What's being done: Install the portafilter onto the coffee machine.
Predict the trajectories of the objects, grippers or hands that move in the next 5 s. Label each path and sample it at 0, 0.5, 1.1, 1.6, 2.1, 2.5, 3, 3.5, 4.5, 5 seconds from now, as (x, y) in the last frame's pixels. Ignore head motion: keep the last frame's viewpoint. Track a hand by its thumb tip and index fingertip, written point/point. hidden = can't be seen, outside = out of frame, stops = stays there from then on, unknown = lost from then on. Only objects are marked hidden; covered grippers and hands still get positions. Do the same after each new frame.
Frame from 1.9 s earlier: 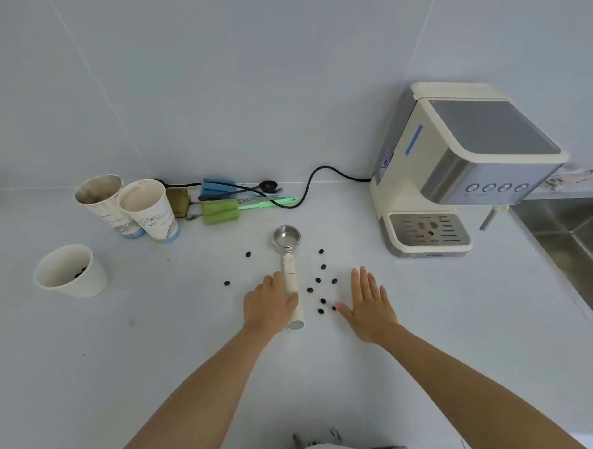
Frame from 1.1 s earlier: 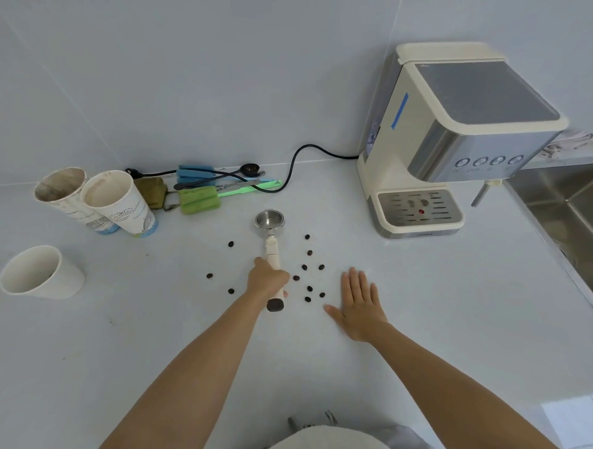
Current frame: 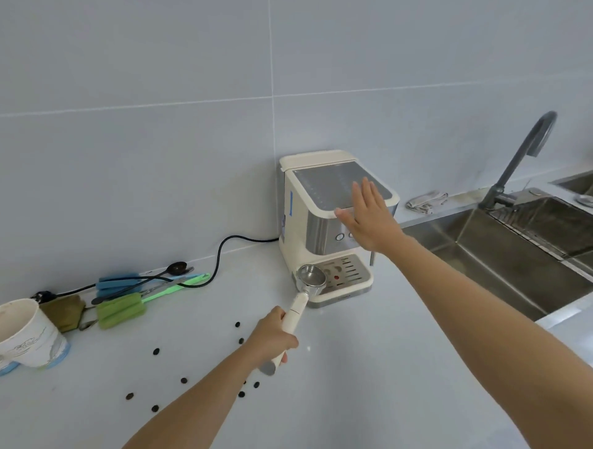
portafilter with cream handle: (295, 313) (315, 285) (310, 270) (305, 265) (302, 266) (307, 267) (312, 266) (337, 269) (348, 266) (352, 273)
left hand: (295, 341)/(289, 326) (312, 310)/(310, 294) (313, 287)/(313, 270) (305, 280)/(308, 266) (299, 284)/(305, 268) (308, 281)/(314, 263) (316, 282)/(319, 263) (346, 286)/(337, 269) (357, 281)/(341, 273) (302, 280)/(291, 258)
right hand: (339, 209)/(355, 184) (329, 211)/(345, 194) (327, 224)/(341, 185) (327, 224)/(341, 185) (327, 223)/(341, 184) (327, 224)/(342, 184) (327, 224)/(341, 183) (327, 225)/(342, 186) (327, 224)/(342, 184) (322, 219)/(342, 189)

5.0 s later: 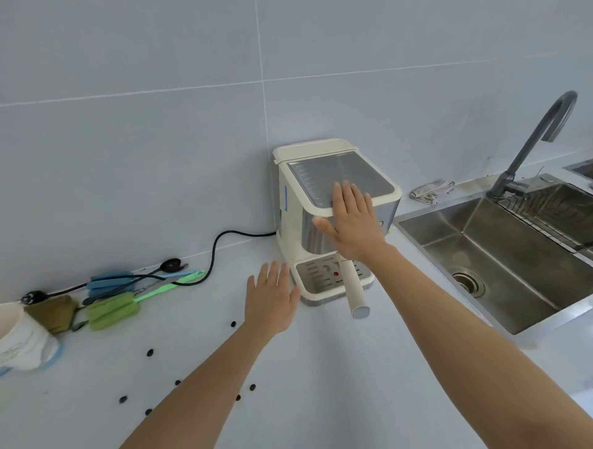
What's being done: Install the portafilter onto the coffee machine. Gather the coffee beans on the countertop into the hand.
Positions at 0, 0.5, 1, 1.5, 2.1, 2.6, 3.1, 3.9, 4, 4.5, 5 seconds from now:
dark coffee beans: (232, 375) (232, 375) (232, 375) (232, 375) (229, 371) (209, 381) (203, 389) (201, 385) (202, 391) (199, 408) (196, 405)
left hand: (295, 282)/(283, 258) (165, 299)/(134, 263) (105, 420)/(89, 368) (137, 436)/(91, 412) (159, 408)/(132, 375) (195, 395)/(185, 365) (159, 366)/(146, 337) (206, 414)/(197, 360) (209, 422)/(199, 366) (203, 440)/(189, 385) (140, 424)/(158, 419)
right hand: (315, 217)/(337, 183) (208, 263)/(235, 213) (187, 365)/(216, 299) (223, 410)/(251, 349) (218, 385)/(245, 339) (193, 399)/(207, 357) (215, 347)/(231, 312) (207, 392)/(209, 353) (204, 405)/(205, 363) (197, 432)/(206, 376) (188, 426)/(188, 403)

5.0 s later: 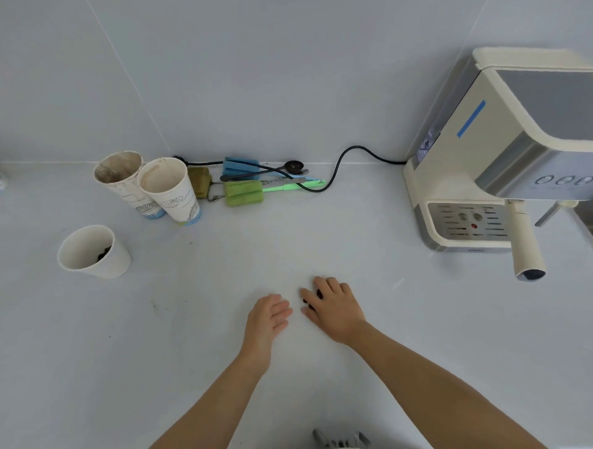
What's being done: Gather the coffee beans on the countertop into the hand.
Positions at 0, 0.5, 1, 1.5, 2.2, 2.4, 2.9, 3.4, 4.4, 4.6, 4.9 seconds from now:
dark coffee beans: (314, 298) (311, 299) hidden hidden (334, 314) (334, 319) (313, 346) (294, 356) (305, 349) stops
left hand: (274, 295)/(286, 296) (279, 311)/(304, 321) (285, 312)/(310, 324) (287, 317)/(315, 328) (310, 309)/(332, 308) (313, 318)/(330, 313) (306, 322)/(330, 325) (287, 332)/(312, 335) (298, 327)/(324, 330) (299, 327)/(325, 331) (302, 329)/(328, 333)
right hand: (305, 312)/(306, 294) (314, 305)/(313, 297) (315, 309)/(325, 312) (315, 309)/(327, 314) (300, 309)/(318, 320) (297, 323)/(316, 333) (323, 304)/(326, 305) (338, 310)/(346, 300) (334, 295)/(346, 315) (335, 304)/(347, 316) (334, 304)/(348, 319)

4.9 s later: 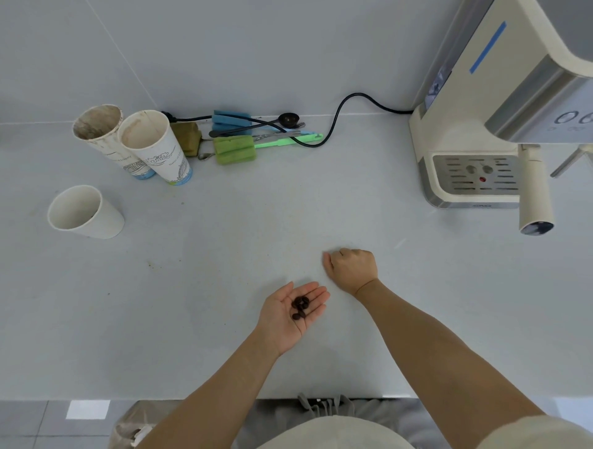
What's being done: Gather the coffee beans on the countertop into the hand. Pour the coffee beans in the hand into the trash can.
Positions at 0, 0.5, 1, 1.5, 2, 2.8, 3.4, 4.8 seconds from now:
dark coffee beans: (300, 306) (294, 305) (302, 310) (305, 304) (289, 311) (231, 327) (162, 405) outside
left hand: (294, 285)/(320, 289) (288, 284)/(313, 288) (299, 283)/(312, 279) (301, 282)/(322, 284) (283, 289)/(307, 291) (222, 307)/(243, 300) (142, 394)/(155, 369) outside
right hand: (329, 262)/(342, 276) (337, 267)/(345, 276) (283, 278)/(301, 291) (307, 260)/(309, 266) (349, 276)/(347, 280) (241, 300)/(235, 303) (160, 364)/(141, 377) outside

